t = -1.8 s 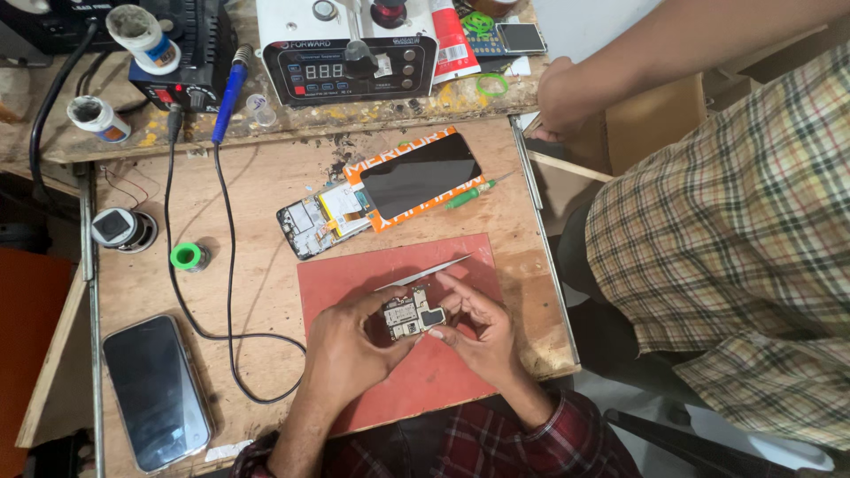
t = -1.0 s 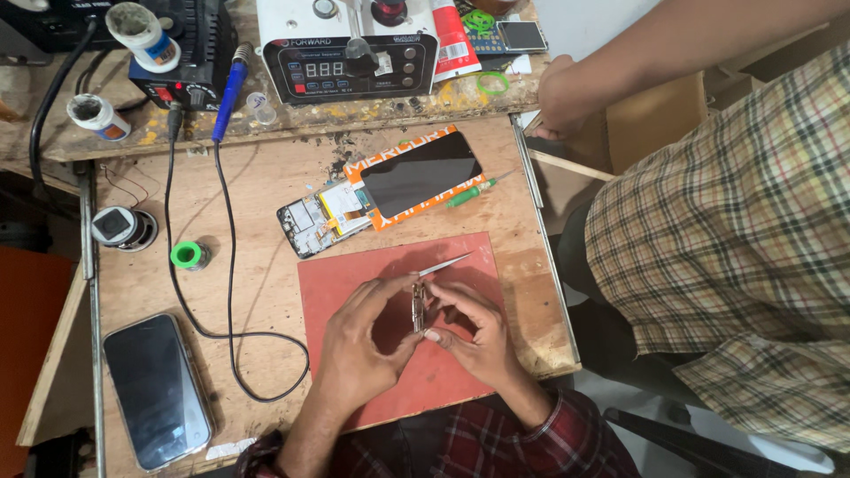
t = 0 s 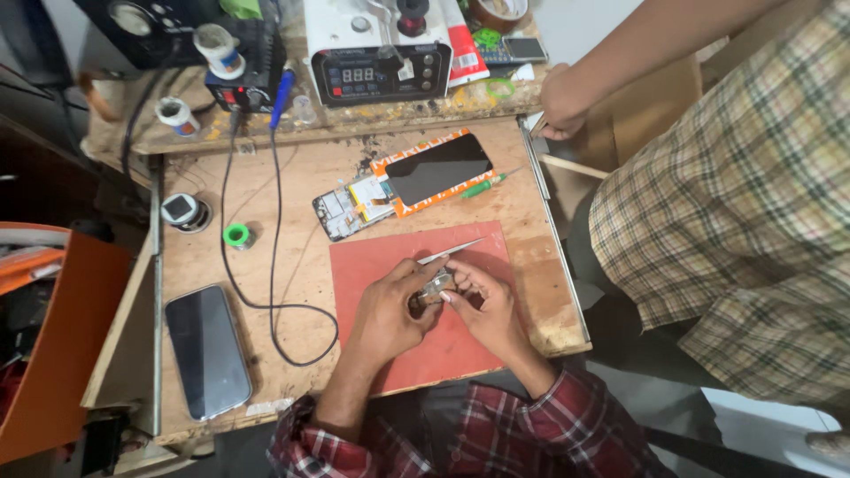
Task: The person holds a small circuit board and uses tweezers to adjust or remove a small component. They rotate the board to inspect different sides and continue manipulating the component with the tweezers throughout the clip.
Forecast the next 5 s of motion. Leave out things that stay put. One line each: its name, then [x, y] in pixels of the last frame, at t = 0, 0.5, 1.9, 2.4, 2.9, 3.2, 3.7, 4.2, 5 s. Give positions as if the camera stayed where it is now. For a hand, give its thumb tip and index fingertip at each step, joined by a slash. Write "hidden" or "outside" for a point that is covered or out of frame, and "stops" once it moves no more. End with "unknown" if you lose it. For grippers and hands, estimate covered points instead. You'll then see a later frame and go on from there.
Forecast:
small circuit board: [437, 285] [435, 317] [446, 286] [433, 282] [423, 283] [421, 271] [416, 270] [416, 269] [428, 280]
left hand: [438, 308]/[443, 260] [432, 338]/[435, 300] [445, 304]/[444, 259] [447, 306]/[426, 250] [444, 303]/[435, 261] [426, 297]/[415, 250] [426, 297]/[402, 246] [424, 295]/[404, 247] [446, 304]/[435, 259]
right hand: [445, 295]/[447, 262] [441, 330]/[440, 291] [463, 301]/[455, 264] [443, 301]/[441, 268] [438, 286]/[444, 275] [442, 271]/[448, 273] [443, 265]/[446, 268] [439, 272]/[440, 271] [437, 279]/[443, 280]

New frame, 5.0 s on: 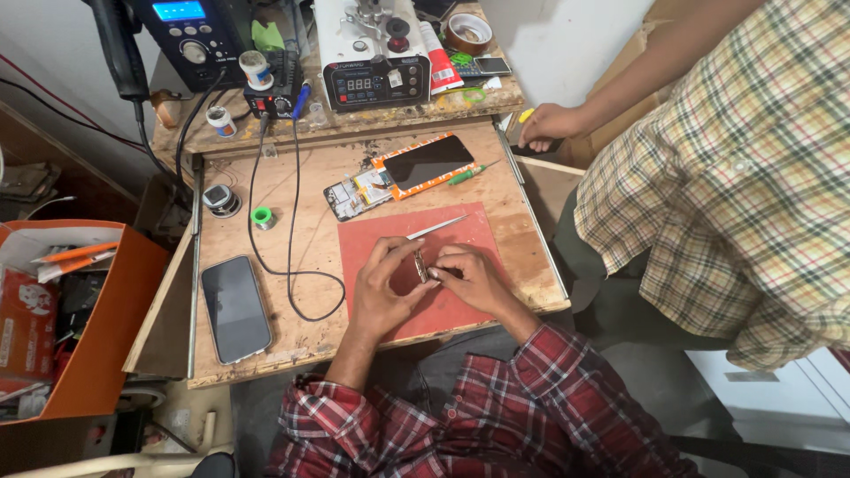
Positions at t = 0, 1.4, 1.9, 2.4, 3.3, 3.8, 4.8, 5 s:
left hand: [434, 285]/[421, 240] [430, 288]/[420, 239] [425, 283]/[413, 237] [423, 281]/[413, 234] [419, 290]/[406, 248] [414, 284]/[399, 247] [415, 287]/[405, 247] [414, 290]/[408, 247]
right hand: [432, 274]/[437, 275] [431, 269]/[438, 263] [424, 289]/[426, 240] [426, 288]/[423, 245] [427, 282]/[425, 242] [429, 287]/[424, 237] [427, 288]/[419, 243] [426, 290]/[417, 246]

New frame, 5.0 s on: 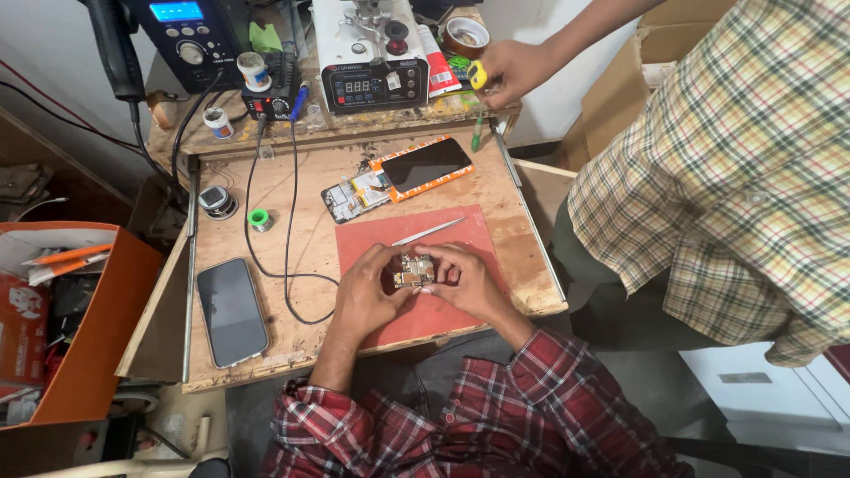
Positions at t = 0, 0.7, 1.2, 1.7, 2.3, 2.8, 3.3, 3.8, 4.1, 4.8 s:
right hand: [425, 293]/[417, 248] [420, 297]/[414, 258] [419, 296]/[415, 261] [419, 296]/[416, 262] [420, 297]/[415, 264] [424, 296]/[417, 262] [428, 281]/[421, 245] [430, 277]/[423, 246] [442, 259]/[434, 234] [427, 291]/[421, 244]

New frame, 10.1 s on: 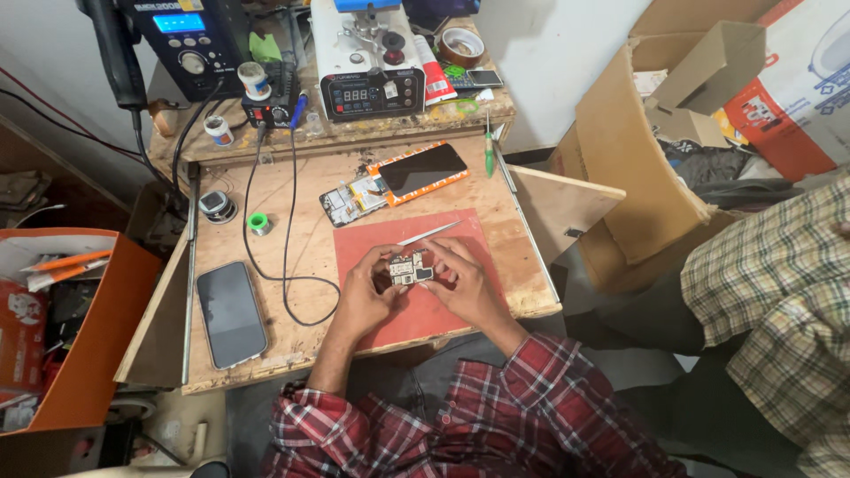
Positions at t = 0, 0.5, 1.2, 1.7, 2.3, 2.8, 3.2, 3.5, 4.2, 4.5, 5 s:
right hand: [424, 285]/[424, 240] [425, 284]/[425, 242] [426, 284]/[423, 246] [423, 290]/[419, 255] [419, 295]/[415, 260] stops

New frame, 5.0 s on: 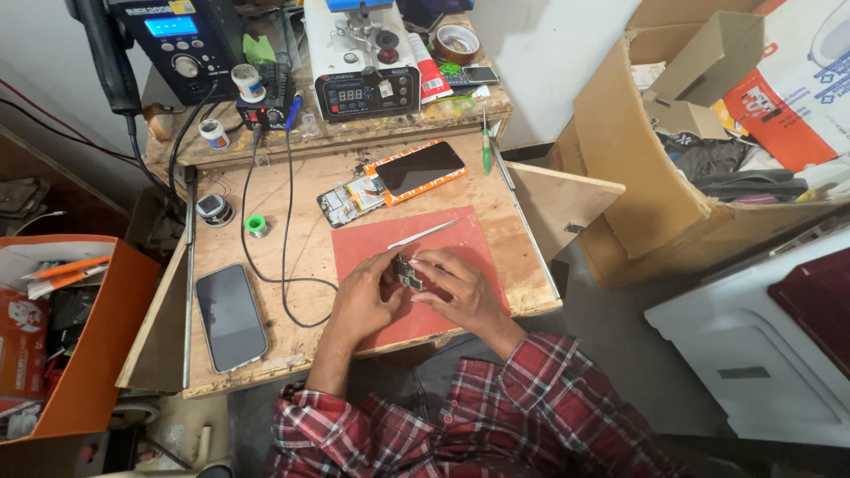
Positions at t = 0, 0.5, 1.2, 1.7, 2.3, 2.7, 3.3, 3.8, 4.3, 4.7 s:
small circuit board: [408, 275] [403, 273] [403, 279] [405, 277] [400, 280] [384, 273] [373, 265] [368, 268] [366, 272] [363, 276]
metal tweezers: [422, 234] [422, 234] [422, 234] [422, 234] [422, 234] [422, 234] [459, 236] [447, 248] [436, 265] [432, 274]
left hand: [403, 295]/[407, 245] [408, 285]/[397, 255] [412, 298]/[403, 254] [413, 295]/[404, 253] [416, 299]/[400, 269] [400, 282]/[388, 261] [351, 273]/[387, 242] [338, 278]/[383, 248] [335, 283]/[384, 254] [329, 285]/[382, 259]
right hand: [415, 300]/[412, 261] [413, 300]/[414, 256] [410, 307]/[410, 263] [411, 305]/[410, 260] [420, 297]/[418, 263] [436, 265]/[431, 226] [455, 233]/[458, 225] [432, 259]/[441, 242] [419, 273]/[425, 258] [415, 282]/[419, 267]

